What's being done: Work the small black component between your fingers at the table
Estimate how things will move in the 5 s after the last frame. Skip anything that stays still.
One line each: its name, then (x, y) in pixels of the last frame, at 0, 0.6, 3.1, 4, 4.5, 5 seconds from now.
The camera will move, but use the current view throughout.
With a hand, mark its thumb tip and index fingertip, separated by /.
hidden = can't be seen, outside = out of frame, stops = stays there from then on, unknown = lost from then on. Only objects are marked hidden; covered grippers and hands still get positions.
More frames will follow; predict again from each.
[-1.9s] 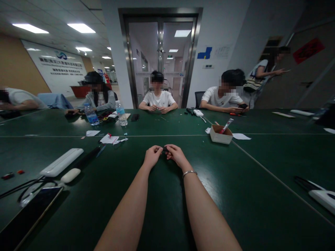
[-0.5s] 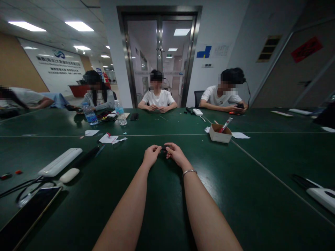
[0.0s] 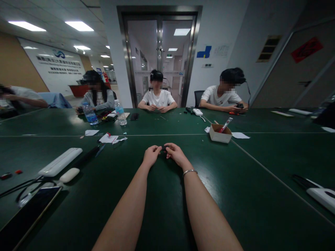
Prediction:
left hand: (161, 147)/(161, 150) (161, 146)/(160, 153) (42, 205)/(22, 199) (161, 149)/(161, 146) (159, 145)/(159, 154) (156, 143)/(158, 154)

